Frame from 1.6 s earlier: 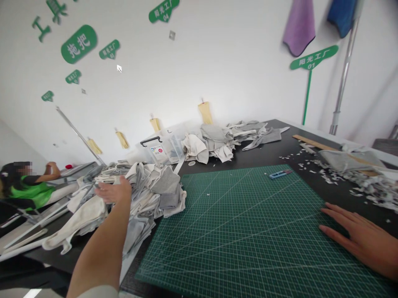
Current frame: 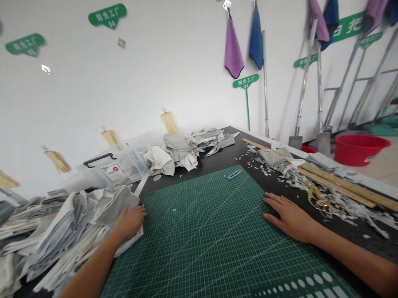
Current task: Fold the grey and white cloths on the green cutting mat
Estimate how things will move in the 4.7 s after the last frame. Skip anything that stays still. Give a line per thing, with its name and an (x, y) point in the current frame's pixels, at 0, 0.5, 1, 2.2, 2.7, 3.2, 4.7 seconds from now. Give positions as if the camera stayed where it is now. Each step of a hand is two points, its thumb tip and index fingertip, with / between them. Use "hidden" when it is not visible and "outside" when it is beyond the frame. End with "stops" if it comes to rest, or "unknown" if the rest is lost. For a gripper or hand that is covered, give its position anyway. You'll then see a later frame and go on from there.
light grey cloth: (160, 161) (160, 161) (160, 161) (160, 161) (164, 163) hidden (223, 189)
left hand: (142, 219)/(148, 216) (151, 219)/(156, 218) (180, 188)/(179, 186) (178, 167)/(169, 159) (167, 151)/(153, 132) unknown

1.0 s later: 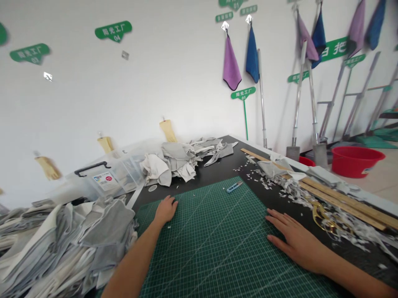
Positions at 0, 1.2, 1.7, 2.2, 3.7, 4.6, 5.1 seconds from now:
light grey cloth: (156, 169) (156, 169) (160, 174) hidden (223, 205) (215, 236) (207, 234)
left hand: (176, 201)/(175, 199) (175, 177)/(166, 170) (164, 162)/(150, 142) unknown
right hand: (271, 237)/(264, 218) (273, 238)/(263, 216) (269, 235)/(262, 215) (243, 249)/(231, 209) (241, 203)/(226, 192) (224, 214)/(217, 214) (220, 215)/(218, 207)

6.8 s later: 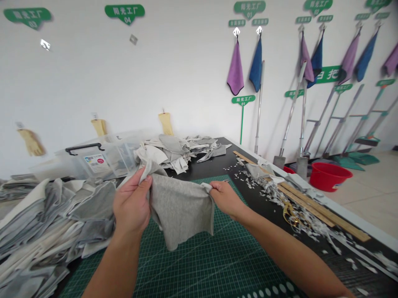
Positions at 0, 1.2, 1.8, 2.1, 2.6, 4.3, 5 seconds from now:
light grey cloth: (182, 207) (183, 211) (185, 207) (186, 203) (193, 209) (184, 214) (182, 213)
left hand: (151, 177)/(147, 165) (142, 174)/(138, 165) (146, 174)/(142, 166) (146, 173)/(146, 168) (157, 171)/(156, 165) (176, 190)/(169, 179) (164, 194)/(160, 187)
right hand: (211, 191)/(212, 197) (205, 195)/(207, 198) (217, 189)/(217, 192) (228, 174)/(221, 169) (227, 175)/(223, 169) (209, 196)/(212, 200) (204, 206)/(207, 209)

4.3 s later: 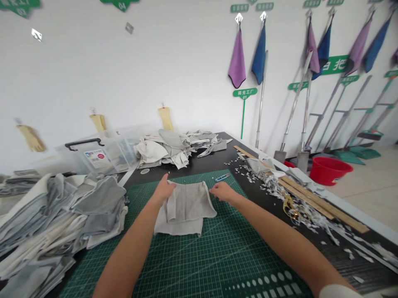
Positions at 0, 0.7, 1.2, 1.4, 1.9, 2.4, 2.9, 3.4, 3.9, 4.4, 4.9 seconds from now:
light grey cloth: (185, 207) (183, 206) (183, 208) (189, 207) (201, 212) (201, 210) (202, 214) (202, 217) (201, 217) (202, 219) (209, 203)
left hand: (177, 184)/(169, 173) (165, 188)/(161, 181) (168, 189)/(167, 186) unknown
right hand: (210, 190)/(213, 193) (205, 199)/(208, 202) (209, 187)/(210, 192) (210, 181)/(210, 185) (216, 176)/(219, 180) (218, 178)/(219, 179) (227, 220)/(225, 220) (231, 209)/(236, 218) (218, 198)/(218, 190) (222, 196)/(223, 195) (228, 176)/(232, 175)

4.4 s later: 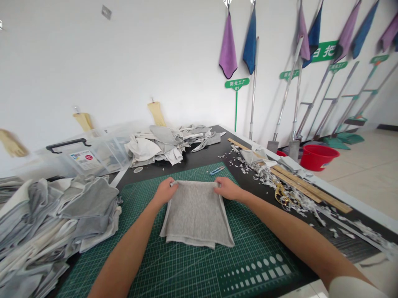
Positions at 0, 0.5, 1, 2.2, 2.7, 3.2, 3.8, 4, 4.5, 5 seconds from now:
light grey cloth: (197, 214) (202, 198) (200, 193) (200, 209) (198, 208) (200, 209) (196, 208) (192, 205) (189, 201) (195, 202)
left hand: (177, 184)/(175, 187) (171, 182)/(169, 179) (169, 178)/(168, 174) (175, 191)/(176, 190) (173, 187)/(170, 178) (174, 203)/(186, 194) (170, 205)/(175, 208) (166, 201)/(172, 202) (165, 201)/(169, 201) (173, 213)/(176, 210)
right hand: (216, 189)/(217, 189) (220, 169)/(224, 168) (224, 165)/(223, 165) (221, 181)/(220, 182) (220, 184)/(221, 177) (224, 185)/(225, 182) (208, 205)/(205, 198) (204, 244)/(201, 223) (215, 210)/(213, 210) (225, 187)/(223, 188)

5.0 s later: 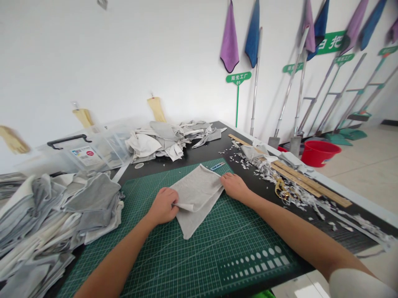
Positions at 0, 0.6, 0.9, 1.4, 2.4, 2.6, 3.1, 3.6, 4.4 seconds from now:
light grey cloth: (196, 197) (198, 200) (199, 203) (202, 207) (202, 208) (202, 208) (201, 209) (202, 218) (203, 220)
left hand: (175, 207)/(177, 205) (192, 222)/(191, 219) (195, 230)/(194, 227) (207, 243)/(205, 239) (213, 252)/(210, 245) (213, 250)/(218, 233) (216, 252)/(217, 222) outside/(229, 243) (182, 193)/(178, 203)
right hand: (226, 182)/(223, 183) (225, 182)/(221, 182) (224, 182)/(222, 182) (223, 179)/(221, 175) (227, 176)/(226, 179) (231, 175)/(229, 174) (217, 181)/(217, 175) (202, 215)/(200, 195) (209, 190)/(213, 189)

